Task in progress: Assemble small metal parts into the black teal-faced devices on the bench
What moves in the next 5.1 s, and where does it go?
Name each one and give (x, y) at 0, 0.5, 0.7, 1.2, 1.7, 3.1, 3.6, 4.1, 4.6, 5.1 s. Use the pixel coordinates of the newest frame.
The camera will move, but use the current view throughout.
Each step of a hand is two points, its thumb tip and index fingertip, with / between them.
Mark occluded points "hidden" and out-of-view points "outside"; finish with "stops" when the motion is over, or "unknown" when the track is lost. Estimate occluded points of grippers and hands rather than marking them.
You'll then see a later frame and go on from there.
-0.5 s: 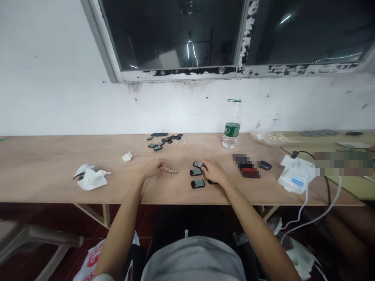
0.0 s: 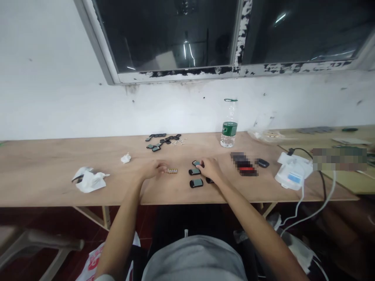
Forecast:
right hand: (198, 165)/(200, 167) (200, 165)/(198, 163) (200, 163)/(197, 161) (191, 167)/(189, 164) (193, 164)/(189, 161) (198, 168)/(197, 167) (197, 167)/(195, 166) (218, 159)/(214, 161) (214, 166)/(210, 165) (214, 167)/(211, 166)

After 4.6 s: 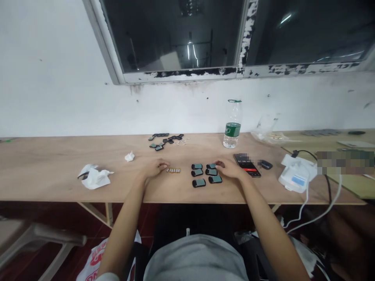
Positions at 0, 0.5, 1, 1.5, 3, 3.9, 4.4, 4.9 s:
black teal-faced device: (212, 166) (212, 166) (212, 166) (213, 164) (198, 166) (211, 164) stops
small metal part: (168, 170) (168, 170) (168, 170) (167, 169) (191, 166) hidden hidden hidden
left hand: (169, 166)/(169, 166) (169, 166)/(170, 166) (168, 166)/(169, 166) (169, 171)/(169, 168) (197, 171)/(192, 164) (183, 164)/(182, 161) (176, 167)/(175, 164) unknown
right hand: (217, 166)/(213, 165) (216, 167)/(213, 166) (217, 165)/(214, 161) (216, 166)/(215, 166) (199, 167)/(197, 164) (213, 164)/(210, 162) (213, 166)/(215, 168) (211, 172)/(214, 173)

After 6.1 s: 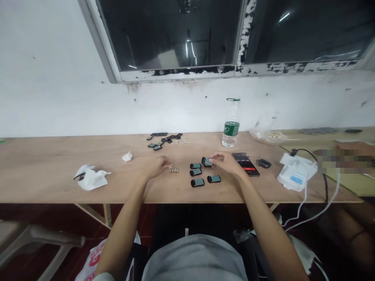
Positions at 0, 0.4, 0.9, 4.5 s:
black teal-faced device: (207, 162) (199, 162) (196, 163) (210, 170)
small metal part: (171, 165) (189, 164) (190, 163) hidden
left hand: (174, 165)/(173, 165) (192, 166)/(194, 163) (192, 165)/(194, 162) unknown
right hand: (209, 160)/(210, 160) (201, 160)/(201, 160) (198, 161)/(199, 161) (217, 179)/(216, 179)

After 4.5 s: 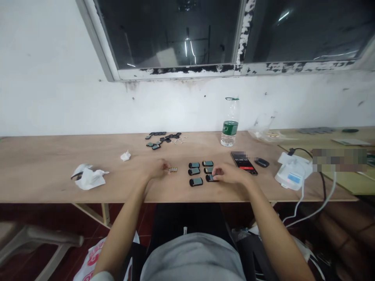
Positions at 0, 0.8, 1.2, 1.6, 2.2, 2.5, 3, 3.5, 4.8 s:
black teal-faced device: (196, 181) (196, 181) (196, 181) (196, 181) (196, 181) (196, 181) (196, 181) (196, 181) (193, 167)
black teal-faced device: (212, 177) (210, 178) (195, 165) (196, 165) (198, 165) (211, 172) (212, 175) hidden (208, 177)
small metal part: (169, 169) (168, 168) (186, 165) (190, 165) (195, 165) hidden hidden hidden hidden
small metal part: (172, 169) (172, 169) (172, 169) (172, 169) (172, 169) (172, 169) (172, 169) (172, 169) (188, 165)
right hand: (215, 179)/(214, 178) (212, 181)/(212, 175) (199, 165)/(197, 163) (198, 164)/(196, 162) (202, 165)/(201, 163) (212, 171)/(211, 171) (214, 175)/(215, 173) (199, 178)/(199, 179) (195, 165)/(196, 163)

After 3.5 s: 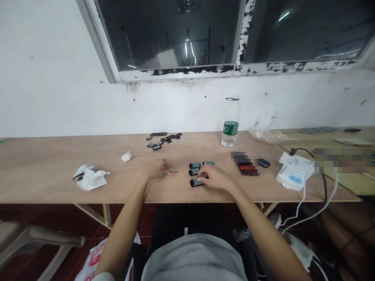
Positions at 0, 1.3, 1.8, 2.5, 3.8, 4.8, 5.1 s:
black teal-faced device: (196, 182) (194, 167) (194, 167) (195, 178) stops
small metal part: (172, 170) (188, 166) (189, 167) hidden hidden hidden hidden
left hand: (169, 174)/(170, 168) (191, 169)/(192, 166) (192, 170)/(189, 168) (192, 183)/(194, 176) (183, 174)/(182, 168) (177, 173)/(177, 170) unknown
right hand: (199, 178)/(199, 179) (195, 165)/(196, 164) (195, 167)/(194, 166) (196, 176)/(195, 177) (201, 174)/(198, 172) (198, 168)/(194, 165) (197, 171)/(193, 169)

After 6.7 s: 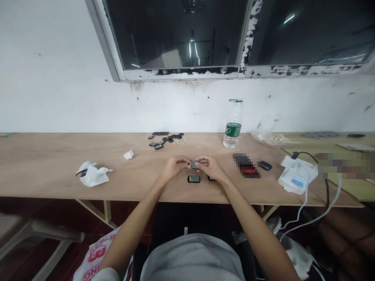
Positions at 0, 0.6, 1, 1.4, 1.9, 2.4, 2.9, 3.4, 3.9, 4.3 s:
small metal part: (177, 170) (177, 170) (177, 170) (177, 170) (177, 170) (177, 170) (176, 169) (190, 163) stops
left hand: (192, 166)/(190, 164) (190, 169)/(189, 168) (178, 171)/(179, 167) (177, 174)/(178, 168) (177, 173)/(179, 169) (177, 173)/(178, 169) (178, 170)/(178, 168) (190, 165)/(193, 163) (191, 165)/(192, 161) (190, 166)/(190, 161)
right hand: (194, 164)/(195, 162) (197, 168)/(196, 168) (199, 165)/(196, 164) (202, 165)/(198, 167) (202, 167)/(200, 166) (202, 168)/(197, 162) (202, 163)/(199, 162) (199, 161)/(198, 159) stops

